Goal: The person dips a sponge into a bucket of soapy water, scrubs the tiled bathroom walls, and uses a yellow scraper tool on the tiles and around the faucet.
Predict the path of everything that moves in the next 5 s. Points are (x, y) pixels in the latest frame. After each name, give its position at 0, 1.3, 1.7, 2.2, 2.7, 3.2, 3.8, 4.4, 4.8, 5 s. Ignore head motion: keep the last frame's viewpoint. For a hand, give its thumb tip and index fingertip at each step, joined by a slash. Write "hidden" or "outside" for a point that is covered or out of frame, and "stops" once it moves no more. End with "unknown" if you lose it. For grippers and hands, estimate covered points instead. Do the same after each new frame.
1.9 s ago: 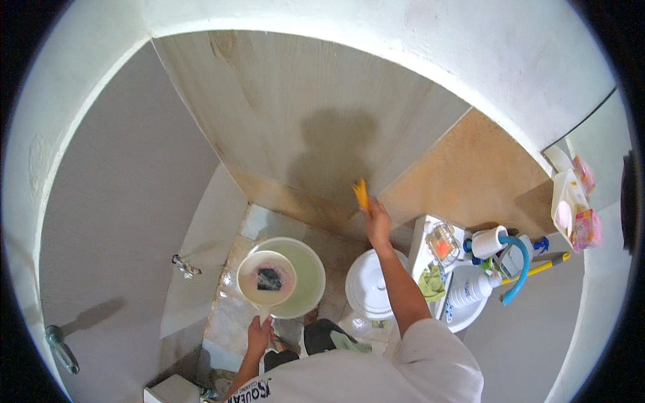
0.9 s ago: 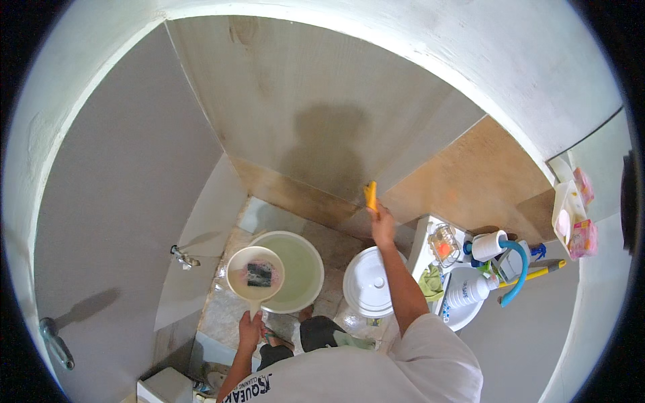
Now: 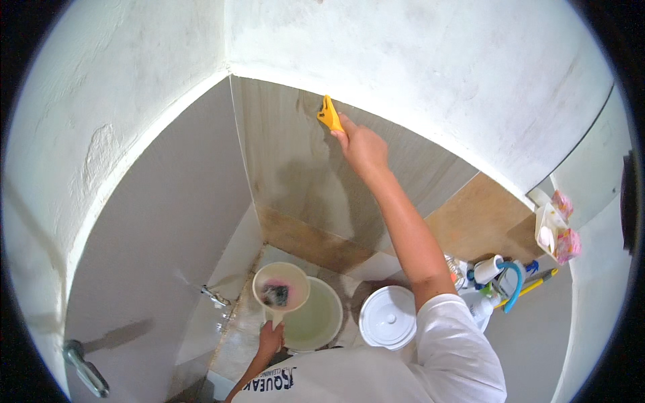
yellow scraper: (335, 122) (402, 157) (396, 148) (251, 96) (276, 107) (449, 184) (448, 174) (338, 134) (323, 182) (271, 167)
cream plastic water dipper: (281, 289) (275, 272) (271, 276) (262, 270) (253, 271) (264, 272) (297, 280) (279, 279) (259, 280) (261, 279)
dark green scouring sponge: (277, 294) (278, 275) (270, 279) (258, 271) (248, 275) (263, 275) (295, 286) (272, 281) (255, 284) (255, 282)
left hand: (284, 322)/(281, 324) (272, 308)/(270, 312) (269, 310)/(267, 314) (260, 308)/(259, 311) (254, 306)/(253, 310) (259, 307)/(257, 312) (287, 314)/(285, 318) (273, 314)/(271, 318) (256, 316)/(255, 320) (258, 315)/(256, 319)
right hand: (350, 139)/(359, 123) (401, 166)/(408, 152) (396, 158)/(403, 143) (252, 107)/(264, 99) (269, 112)/(280, 106) (431, 182)/(438, 173) (441, 179)/(446, 168) (334, 144)/(343, 135) (321, 191)/(327, 184) (272, 176)/(278, 168)

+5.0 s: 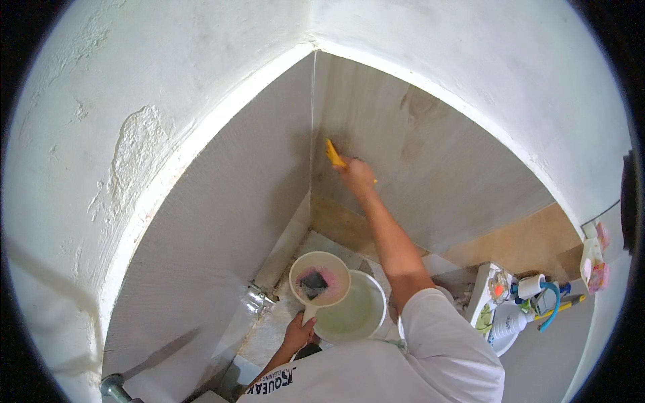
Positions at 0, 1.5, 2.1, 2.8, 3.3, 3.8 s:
yellow scraper: (339, 160) (291, 174) (285, 190) (264, 197) (293, 146) (285, 120)
cream plastic water dipper: (319, 280) (301, 290) (304, 292) (300, 294) (307, 289) (305, 294)
dark green scouring sponge: (312, 284) (307, 293) (309, 296) (305, 295) (308, 291) (304, 298)
left hand: (315, 319)/(311, 322) (303, 329)/(298, 331) (302, 330)/(299, 333) (303, 329)/(300, 332) (304, 329)/(300, 332) (302, 335)/(298, 338)
right hand: (341, 171)/(346, 161) (294, 176)/(286, 169) (287, 188)/(272, 196) (271, 194)/(257, 198) (296, 150)/(281, 171) (288, 119)/(268, 141)

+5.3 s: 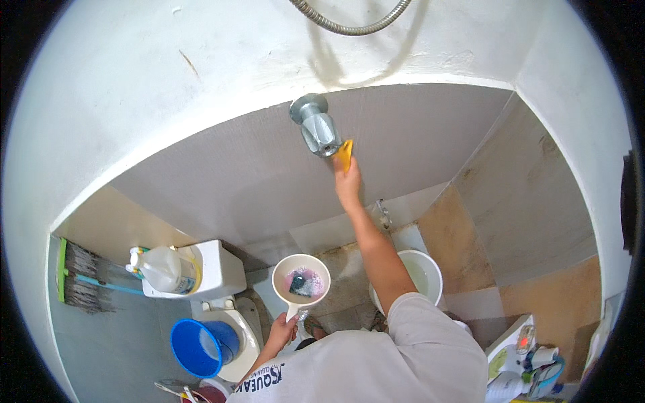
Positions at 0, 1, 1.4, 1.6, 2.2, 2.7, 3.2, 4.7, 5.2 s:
yellow scraper: (345, 161) (347, 158) (339, 173) (335, 154) (327, 153) (349, 131) (372, 117) (378, 105) (415, 109)
cream plastic water dipper: (300, 282) (295, 280) (291, 276) (292, 275) (311, 275) (298, 271) (298, 273) (317, 257) (310, 255)
dark green scouring sponge: (300, 284) (299, 283) (298, 278) (299, 278) (318, 276) (304, 273) (305, 274) (321, 260) (314, 258)
left hand: (298, 317)/(296, 321) (286, 314)/(285, 319) (284, 311)/(283, 315) (287, 309)/(286, 314) (315, 309)/(315, 310) (306, 304)/(306, 308) (305, 305)/(303, 307) (317, 290)/(316, 295) (317, 289)/(315, 294)
right hand: (335, 163)/(341, 164) (335, 160)/(338, 163) (331, 167)/(338, 170) (326, 162)/(332, 161) (320, 162)/(325, 158) (344, 137)/(357, 132) (359, 125)/(373, 117) (376, 116)/(391, 107) (400, 117)/(413, 110)

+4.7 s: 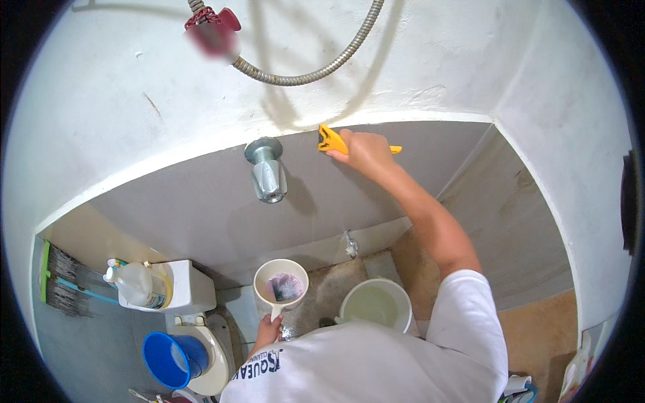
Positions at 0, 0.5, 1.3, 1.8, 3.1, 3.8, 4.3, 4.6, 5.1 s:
yellow scraper: (340, 144) (379, 147) (403, 156) (351, 185) (402, 374) (351, 318) (403, 295) (376, 251) (335, 291)
cream plastic water dipper: (280, 285) (274, 282) (273, 294) (252, 303) (238, 304) (242, 319) (238, 309) (251, 307) (257, 310)
dark green scouring sponge: (284, 288) (277, 285) (273, 298) (251, 307) (239, 305) (239, 321) (235, 310) (250, 307) (254, 309)
left hand: (280, 316)/(278, 321) (279, 315)/(278, 320) (278, 327)/(278, 331) (258, 333)/(258, 338) (232, 333)/(231, 337) (243, 349)/(244, 351) (249, 339)/(251, 342) (268, 331)/(270, 334) (268, 336)/(272, 339)
right hand: (336, 155)/(353, 146) (362, 156)/(377, 148) (390, 159)/(404, 153) (334, 190)/(350, 180) (391, 380)/(406, 375) (349, 332)/(357, 319) (402, 303)/(407, 300) (378, 260)/(382, 256) (338, 298)/(337, 288)

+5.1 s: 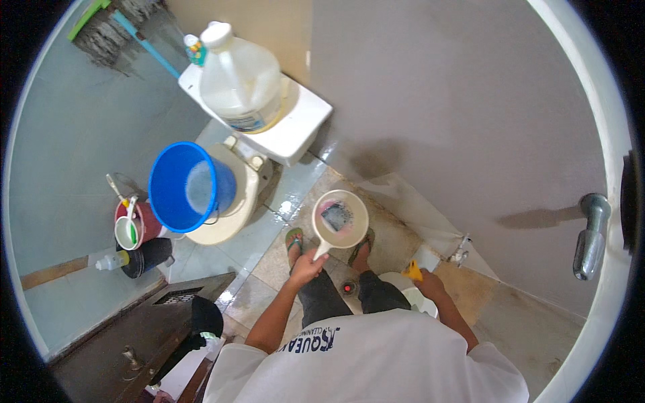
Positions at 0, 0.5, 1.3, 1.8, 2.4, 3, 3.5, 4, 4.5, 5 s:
yellow scraper: (415, 273) (299, 242) (384, 289) (393, 277) (310, 217) (315, 220) (303, 212) (284, 209) (283, 200) (325, 213)
cream plastic water dipper: (340, 220) (338, 221) (428, 278) (435, 272) (361, 206) (371, 213) (356, 192) (338, 188) (338, 189) (375, 211)
dark green scouring sponge: (337, 216) (336, 221) (404, 250) (463, 267) (539, 183) (572, 251) (540, 124) (519, 51) (537, 162) (560, 212)
left hand: (326, 255)/(322, 259) (312, 252)/(314, 255) (394, 293)/(374, 296) (405, 282)/(386, 285) (322, 221)/(308, 229) (325, 221)/(313, 229) (310, 213)/(303, 221) (293, 212)/(285, 221) (291, 204)/(284, 210) (331, 223)/(323, 223)
right hand: (412, 283)/(417, 272) (302, 264)/(306, 253) (396, 260)/(402, 255) (475, 275)/(472, 266) (498, 150)/(535, 171) (562, 229)/(569, 243) (476, 100)/(527, 105) (440, 35)/(507, 26) (494, 138)/(534, 151) (530, 191)/(564, 206)

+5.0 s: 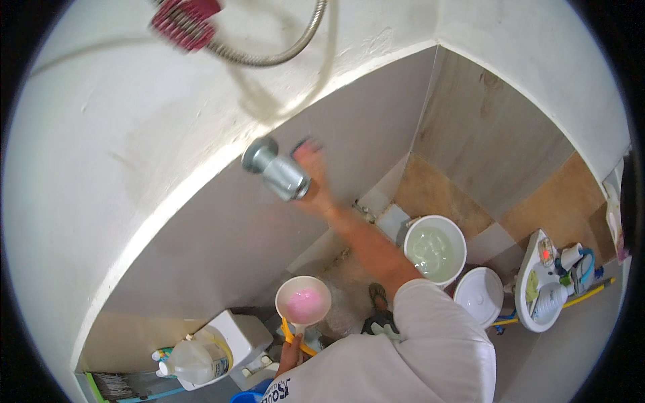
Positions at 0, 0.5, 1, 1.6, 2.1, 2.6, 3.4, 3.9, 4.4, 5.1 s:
yellow scraper: (293, 338) (328, 299) (330, 298) (328, 302) (327, 296) (326, 299) (330, 300) (330, 305) (320, 313) (296, 336)
cream plastic water dipper: (302, 301) (341, 265) (339, 265) (337, 269) (338, 264) (336, 268) (337, 267) (337, 270) (328, 277) (308, 303)
dark green scouring sponge: (304, 149) (349, 99) (333, 138) (380, 117) (413, 124) (424, 84) (411, 126) (396, 140) (382, 156) (333, 133)
left hand: (300, 335)/(302, 339) (339, 298)/(340, 303) (340, 297)/(339, 302) (339, 298)/(337, 304) (341, 292)/(340, 299) (339, 294)/(338, 300) (341, 296)/(340, 303) (339, 305)/(338, 310) (330, 315)/(328, 319) (304, 337)/(302, 338)
right hand: (286, 186)/(295, 152) (330, 131)/(344, 93) (331, 161)/(334, 123) (370, 134)/(388, 113) (403, 119)/(412, 120) (422, 84)/(427, 84) (403, 122)/(412, 124) (386, 137)/(396, 137) (374, 153)/(382, 155) (309, 150)/(338, 134)

